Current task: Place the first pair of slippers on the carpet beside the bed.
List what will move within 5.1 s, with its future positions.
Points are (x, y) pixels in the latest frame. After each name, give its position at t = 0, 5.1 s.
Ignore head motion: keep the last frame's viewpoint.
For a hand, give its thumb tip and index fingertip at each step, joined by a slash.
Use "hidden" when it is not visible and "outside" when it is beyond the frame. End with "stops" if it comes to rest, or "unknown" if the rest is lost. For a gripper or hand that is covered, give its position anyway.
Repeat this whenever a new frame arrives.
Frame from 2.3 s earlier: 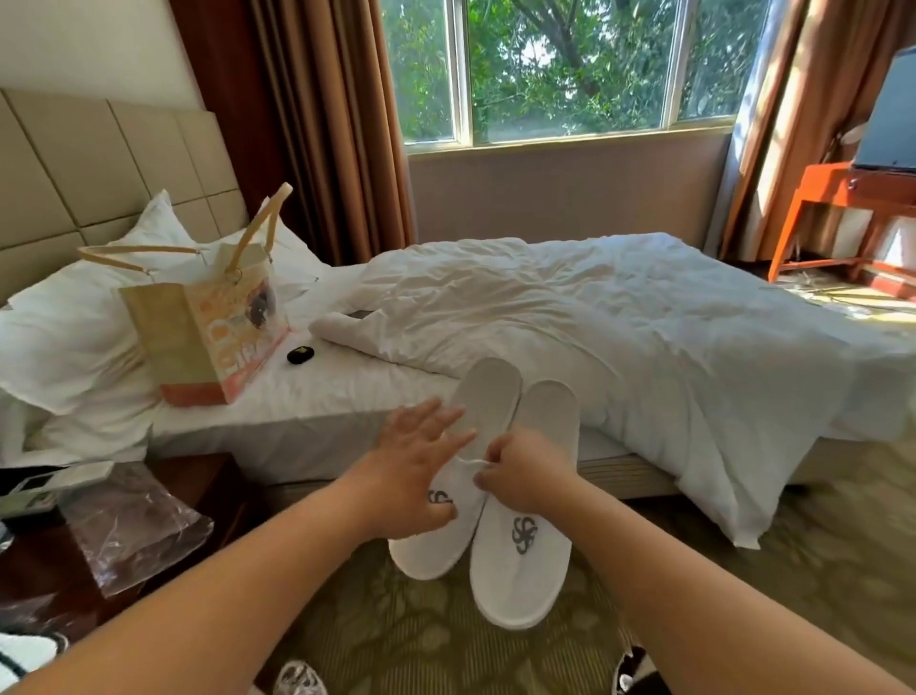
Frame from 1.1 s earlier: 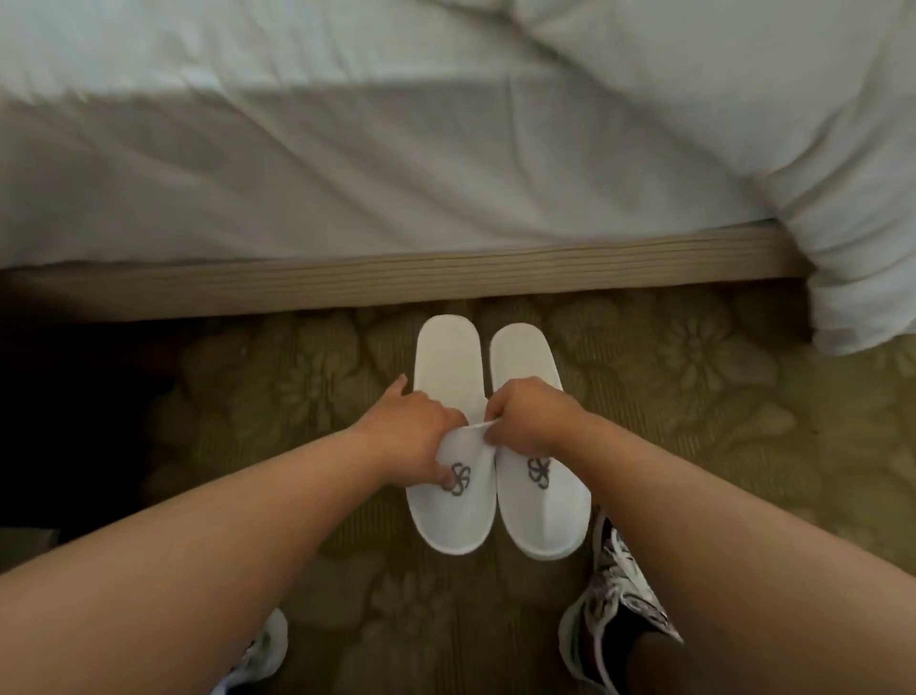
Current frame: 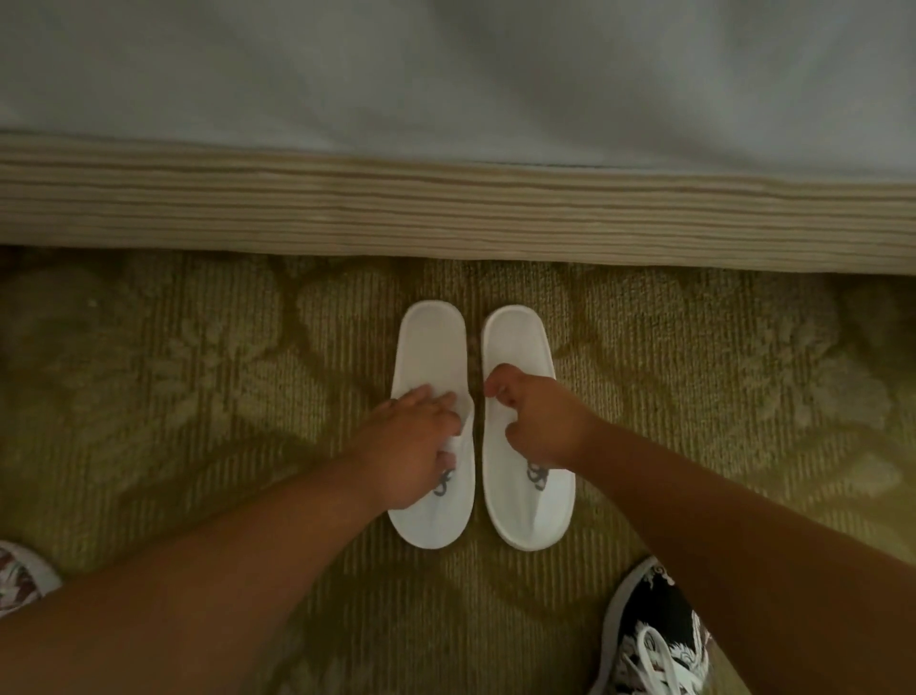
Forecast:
left hand: (457, 447)/(466, 408) (488, 595)/(455, 561)

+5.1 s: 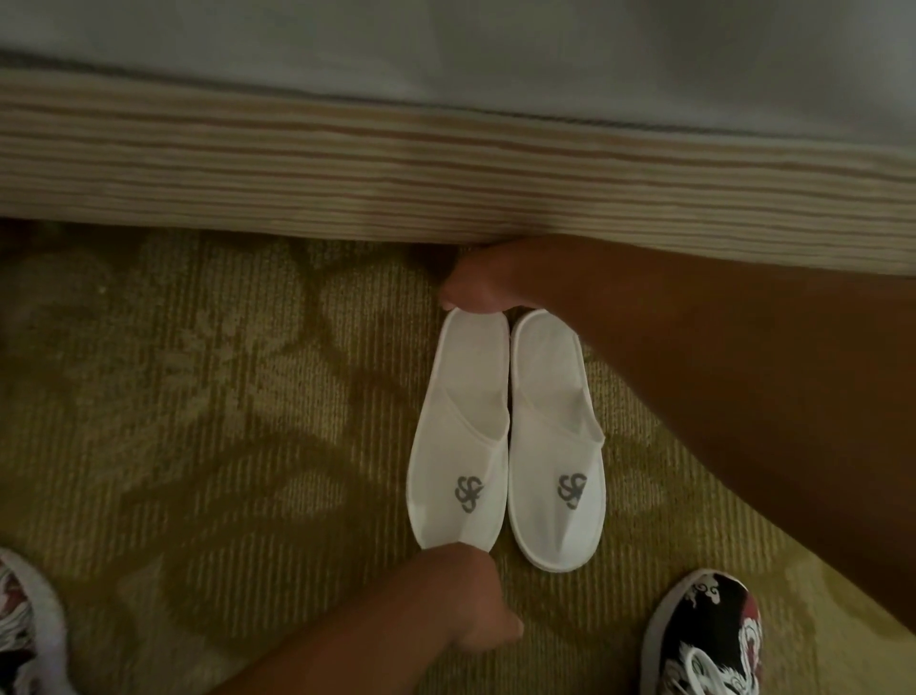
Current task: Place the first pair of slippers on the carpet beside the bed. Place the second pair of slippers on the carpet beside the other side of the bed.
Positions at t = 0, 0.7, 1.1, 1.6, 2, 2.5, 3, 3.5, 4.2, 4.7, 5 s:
pair of plain white slippers: (507, 437) (509, 435) (500, 485) (500, 485) (500, 485) (500, 485) hidden hidden hidden hidden hidden
left hand: (526, 615)/(483, 575) (615, 639)/(568, 572) (493, 628)/(454, 532) unknown

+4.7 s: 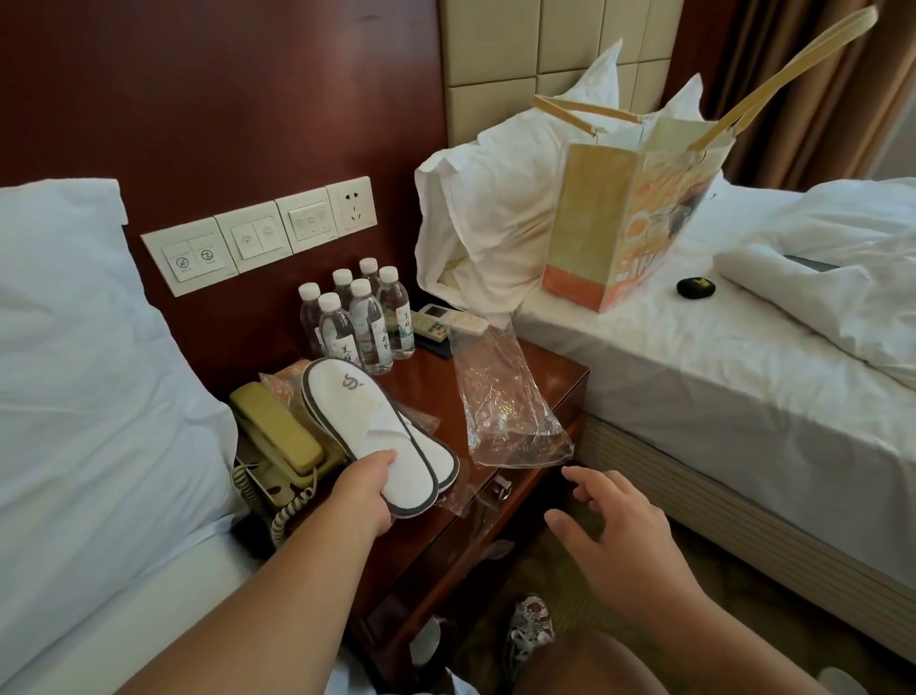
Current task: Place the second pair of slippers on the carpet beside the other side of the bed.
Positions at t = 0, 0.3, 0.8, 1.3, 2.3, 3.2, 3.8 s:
pair of white slippers with dark trim: (375, 436) (380, 415) (436, 350) (694, 365) hidden hidden hidden
left hand: (400, 452)/(397, 463) (400, 430)/(393, 441) (456, 393)/(435, 373) (780, 498)/(743, 420) unknown
right hand: (547, 503)/(562, 455) (560, 495)/(572, 449) (573, 459)/(590, 398) (800, 494)/(824, 355) unknown

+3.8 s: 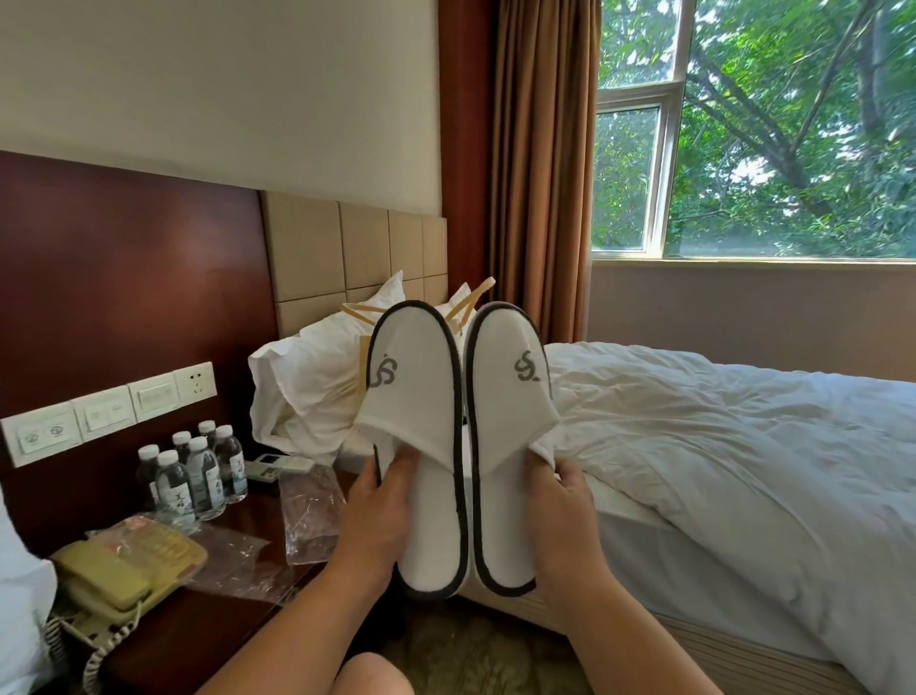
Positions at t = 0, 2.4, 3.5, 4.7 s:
pair of white slippers with dark trim: (464, 447) (487, 417) (500, 453) (566, 438)
left hand: (413, 432)/(412, 421) (455, 456)/(442, 447) (456, 492)/(448, 512) (438, 369)/(457, 387)
right hand: (531, 446)/(515, 458) (528, 449)/(529, 439) (478, 480)/(509, 446) (546, 424)/(521, 399)

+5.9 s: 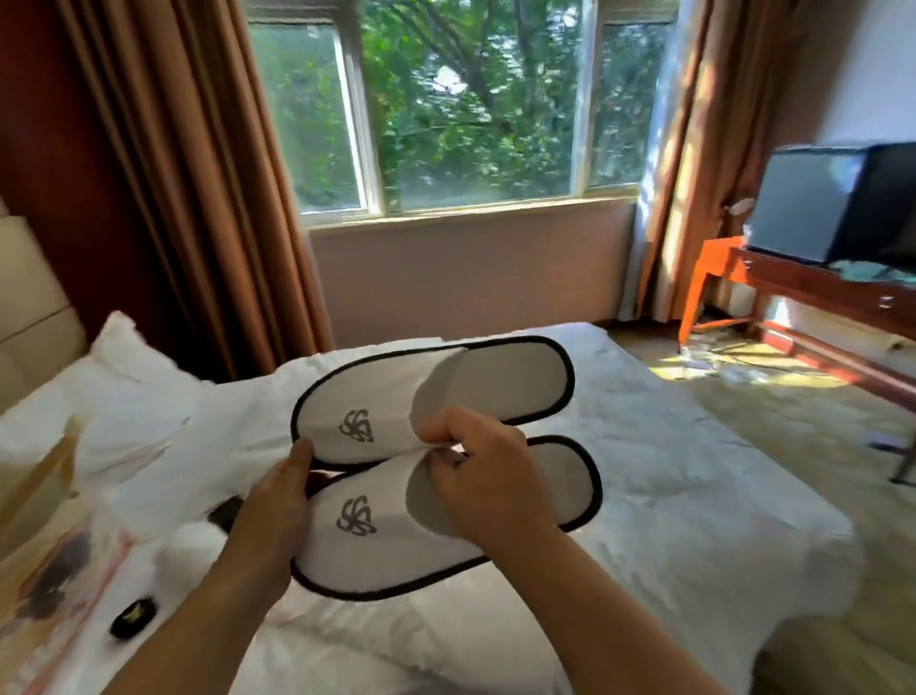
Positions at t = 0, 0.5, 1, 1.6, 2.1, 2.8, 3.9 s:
pair of white slippers with dark trim: (444, 466) outside outside outside outside outside outside
left hand: (302, 437)/(341, 467) (682, 239)/(706, 300) outside outside outside outside (871, 179)/(884, 192)
right hand: (443, 449)/(420, 435) outside outside outside outside outside outside

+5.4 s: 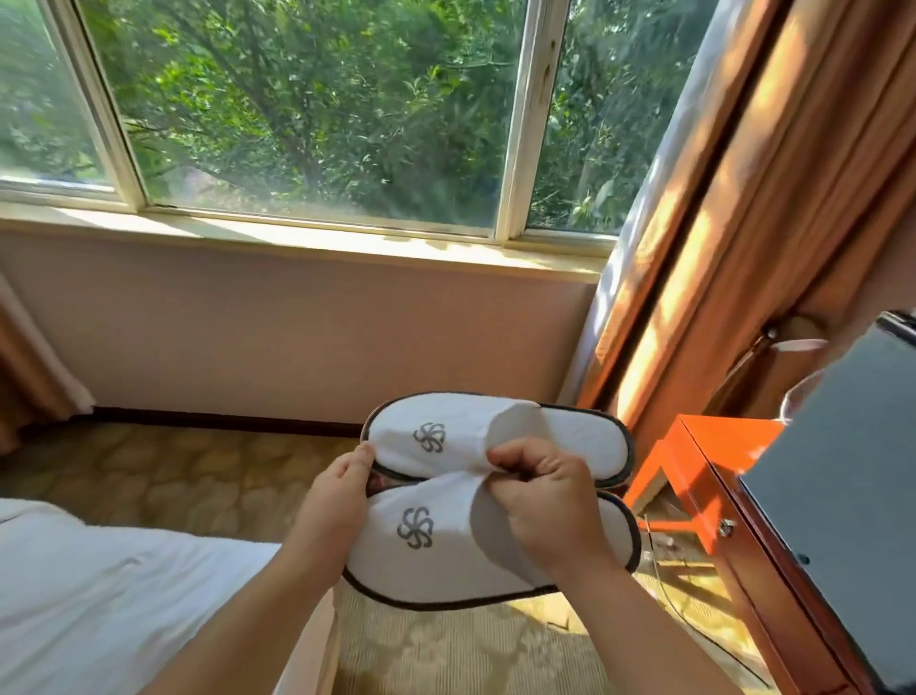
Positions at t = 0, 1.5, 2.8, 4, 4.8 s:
pair of white slippers with dark trim: (492, 496) (301, 302) (162, 358) (233, 520) (244, 547)
left hand: (365, 440)/(391, 470) (231, 293)/(250, 310) (120, 330)/(112, 335) (244, 522)/(222, 529) (200, 578)/(199, 591)
right hand: (490, 475)/(488, 460) (322, 289)/(311, 295) (130, 339)/(123, 349) (237, 512)/(240, 508) (210, 528)/(212, 530)

